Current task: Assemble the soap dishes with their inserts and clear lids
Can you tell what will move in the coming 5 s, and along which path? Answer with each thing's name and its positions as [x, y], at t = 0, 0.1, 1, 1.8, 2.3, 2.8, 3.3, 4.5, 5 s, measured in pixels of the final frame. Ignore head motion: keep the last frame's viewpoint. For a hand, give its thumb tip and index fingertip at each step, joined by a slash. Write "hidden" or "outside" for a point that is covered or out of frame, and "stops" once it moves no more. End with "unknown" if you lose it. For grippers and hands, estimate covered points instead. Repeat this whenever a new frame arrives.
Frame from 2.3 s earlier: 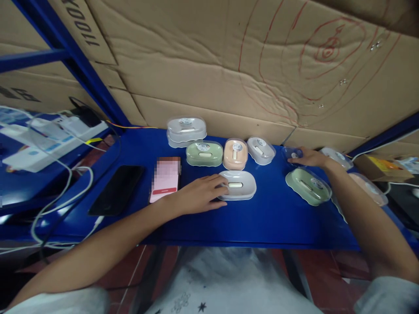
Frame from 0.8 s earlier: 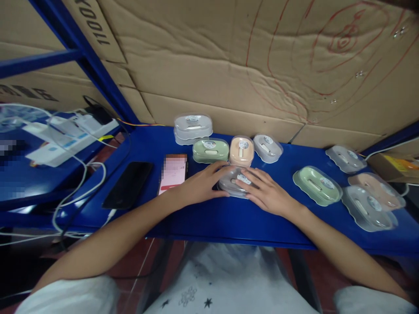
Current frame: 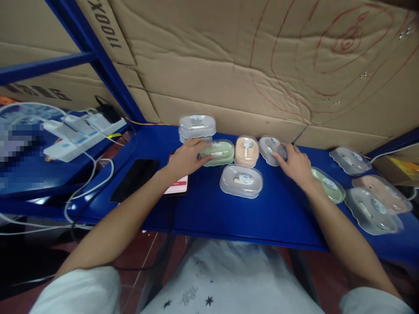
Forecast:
clear lid with sticker: [242, 179] [242, 179] [242, 179] [242, 179] [246, 185] [248, 180] [252, 167] [283, 196] [283, 196]
gray slotted insert: [241, 185] [241, 185] [241, 185] [241, 185] [241, 185] [241, 185] [246, 185] [263, 151] [271, 156]
cream soap dish base: hidden hidden [224, 172] [229, 166] [211, 164] stops
peach slotted insert: [247, 152] [247, 152] [247, 152] [247, 152] [254, 157] [256, 148] stops
gray slotted insert: [272, 152] [271, 157] [273, 159] [278, 149] [285, 152] [285, 155] [299, 157] stops
clear lid with sticker: [274, 145] [282, 149] hidden hidden [306, 153] stops
gray slotted insert: [197, 127] [197, 127] [197, 127] [197, 127] [197, 127] [197, 127] [197, 127] [216, 132] [239, 163]
clear lid with sticker: [197, 121] [197, 121] [197, 121] [197, 121] [197, 121] [197, 121] [197, 121] [217, 125] [256, 146]
cream soap dish base: hidden hidden hidden hidden hidden hidden hidden [217, 143] [238, 177]
left hand: [212, 157]/[211, 148] [213, 155]/[212, 150] [217, 164]/[223, 160] [215, 172]/[220, 170] [232, 204]/[244, 182] [228, 175]/[232, 173] [234, 196]/[241, 189] [214, 145]/[206, 125] [231, 176]/[237, 151]
right hand: [274, 152]/[281, 145] [280, 152]/[285, 145] [274, 154]/[267, 149] [278, 155]/[274, 146] [254, 172]/[252, 160] [280, 153]/[276, 148] [263, 180]/[251, 179] [260, 166]/[264, 143] [262, 168]/[261, 148]

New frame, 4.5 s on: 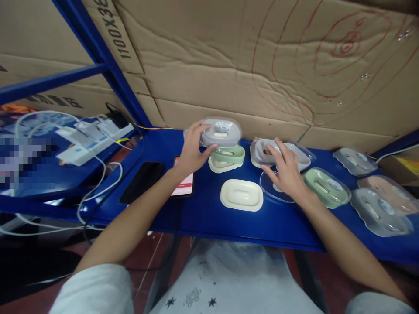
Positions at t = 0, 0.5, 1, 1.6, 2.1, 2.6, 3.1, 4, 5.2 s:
gray slotted insert: [266, 152] [275, 156] [275, 156] [274, 158] [273, 159] [286, 168] stops
cream soap dish base: [242, 194] [242, 194] [242, 194] [242, 194] [242, 194] [242, 194] [242, 194] [242, 194] [243, 184]
gray slotted insert: [221, 134] [244, 164] [244, 163] [265, 144] [301, 139] stops
clear lid with sticker: [221, 127] [259, 147] [284, 142] hidden hidden hidden hidden hidden hidden
cream soap dish base: [221, 145] [243, 178] [244, 177] [237, 151] stops
gray slotted insert: [201, 141] [201, 141] [201, 141] [206, 138] [203, 139] [250, 164] [248, 164] [264, 147] [258, 168]
clear lid with sticker: hidden [200, 133] [200, 133] [205, 133] [203, 134] [254, 160] [268, 147] hidden hidden
cream soap dish base: hidden hidden hidden hidden hidden [250, 177] [245, 177] [210, 136] [207, 137]
left hand: [218, 147]/[210, 128] [235, 177]/[241, 152] [239, 177]/[241, 169] [206, 145]/[207, 130] [201, 147]/[196, 129] [238, 178]/[246, 152] [240, 179]/[242, 149] [208, 143]/[206, 137] [234, 188]/[246, 176]
right hand: [264, 167]/[267, 145] [266, 168]/[264, 149] [249, 183]/[242, 168] [270, 165]/[264, 153] [278, 157]/[273, 145] [257, 182]/[260, 155] [265, 167]/[267, 146] [279, 156]/[275, 147] unknown

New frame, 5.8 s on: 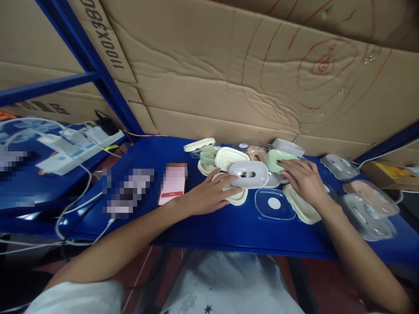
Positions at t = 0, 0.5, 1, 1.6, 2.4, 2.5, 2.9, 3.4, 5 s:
gray slotted insert: [368, 218] [368, 218] [357, 209] [274, 153] [261, 144] [260, 144] [259, 144] [249, 139] [248, 142]
clear lid with sticker: [371, 212] [371, 212] [358, 204] [275, 148] [259, 139] hidden hidden hidden hidden
left hand: [226, 200]/[241, 191] [228, 203]/[242, 194] [229, 204]/[242, 195] [228, 197]/[241, 186] [227, 196]/[239, 188] [227, 196]/[239, 189] [228, 196]/[239, 189] [196, 162]/[197, 144] [208, 169]/[214, 159]
right hand: [285, 173]/[280, 165] [299, 186]/[297, 169] [347, 213]/[367, 194] [278, 161]/[274, 143] [263, 147]/[260, 140] unknown

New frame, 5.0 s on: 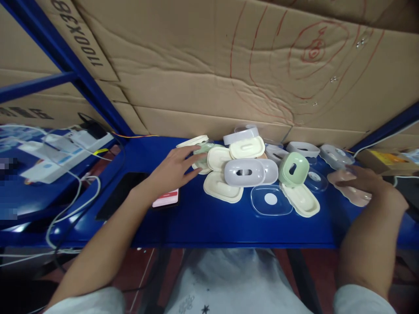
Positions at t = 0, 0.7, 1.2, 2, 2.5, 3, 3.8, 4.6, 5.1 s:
peach slotted insert: hidden [334, 180] [334, 180] [334, 180] [331, 171] [321, 164] [286, 136] stops
clear lid with sticker: [340, 154] [340, 154] [340, 154] hidden hidden hidden hidden [283, 131] [270, 137]
cream soap dish base: hidden hidden hidden hidden [331, 178] [320, 176] stops
left hand: [201, 167]/[206, 156] [207, 177]/[213, 171] [207, 178]/[213, 172] [210, 181]/[216, 176] stops

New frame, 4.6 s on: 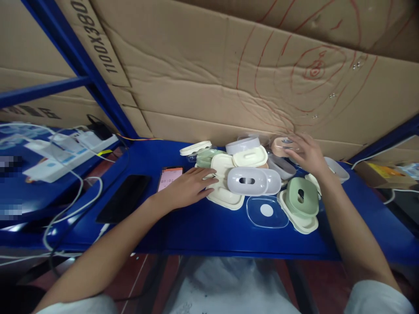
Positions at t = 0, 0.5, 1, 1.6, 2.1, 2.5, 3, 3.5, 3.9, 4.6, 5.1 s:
cream soap dish base: [227, 196] [227, 196] [227, 196] [227, 196] [227, 196] [227, 196] [227, 196] [227, 211] [230, 217] [235, 225] [232, 226]
gray slotted insert: [306, 161] [306, 161] [306, 161] [289, 140] [279, 149] stops
gray slotted insert: [247, 181] [247, 181] [247, 181] [247, 181] [247, 181] [247, 181] [247, 181] [247, 181] [237, 194] [229, 209] [229, 219]
gray slotted insert: [337, 170] [328, 165] [331, 169] [334, 164] [336, 160] [329, 165] [328, 164] [333, 166] stops
clear lid with sticker: [285, 141] [273, 146] [273, 146] [273, 146] hidden hidden hidden hidden hidden hidden hidden
left hand: [212, 187]/[218, 182] [213, 188]/[219, 183] [212, 187]/[218, 183] [212, 188]/[218, 183] [212, 188]/[218, 183] [212, 187]/[217, 182] [213, 187]/[216, 183] [217, 232]/[226, 224] [221, 229]/[225, 221] [223, 229]/[229, 218] [222, 238]/[227, 231]
right hand: [285, 151]/[285, 138] [325, 161]/[326, 161] [324, 166]/[327, 169] [300, 148]/[299, 138] [325, 166]/[328, 162] [360, 148]/[354, 150] [331, 161]/[330, 157] [273, 219]/[267, 205] [251, 212]/[240, 205] [265, 239]/[256, 228] [251, 238]/[240, 223]

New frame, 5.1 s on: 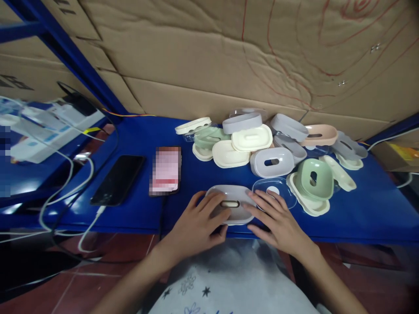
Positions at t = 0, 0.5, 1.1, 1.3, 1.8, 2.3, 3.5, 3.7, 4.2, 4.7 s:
clear lid with sticker: [274, 192] [269, 193] [268, 194] [267, 204] [244, 197] [236, 203] [153, 120] [150, 123] [156, 127] [156, 127]
gray slotted insert: [272, 162] [272, 162] [272, 162] [272, 162] [272, 162] [272, 162] [272, 162] [278, 176] [263, 186] [271, 182]
gray slotted insert: [231, 203] [225, 196] [231, 203] [231, 203] [236, 208] [236, 210] [154, 129] [151, 128] [156, 134] [156, 134]
cream soap dish base: [252, 138] [252, 138] [252, 138] [252, 138] [252, 138] [252, 138] [252, 138] [252, 138] [252, 138] [234, 180]
left hand: [223, 221]/[229, 214] [222, 213]/[227, 205] [224, 220]/[234, 203] [225, 221]/[235, 204] [227, 225]/[233, 204] [227, 227]/[228, 209] [159, 141]/[134, 122] [157, 132]/[134, 121] [221, 175]/[224, 160] [222, 201]/[227, 194]
right hand: [253, 221]/[242, 206] [272, 202]/[265, 188] [293, 204]/[293, 194] [271, 217]/[272, 204] [265, 205]/[270, 188] [250, 227]/[240, 207] [256, 214]/[261, 191] [267, 203]/[270, 181] [269, 202]/[259, 191] [273, 200]/[268, 189]

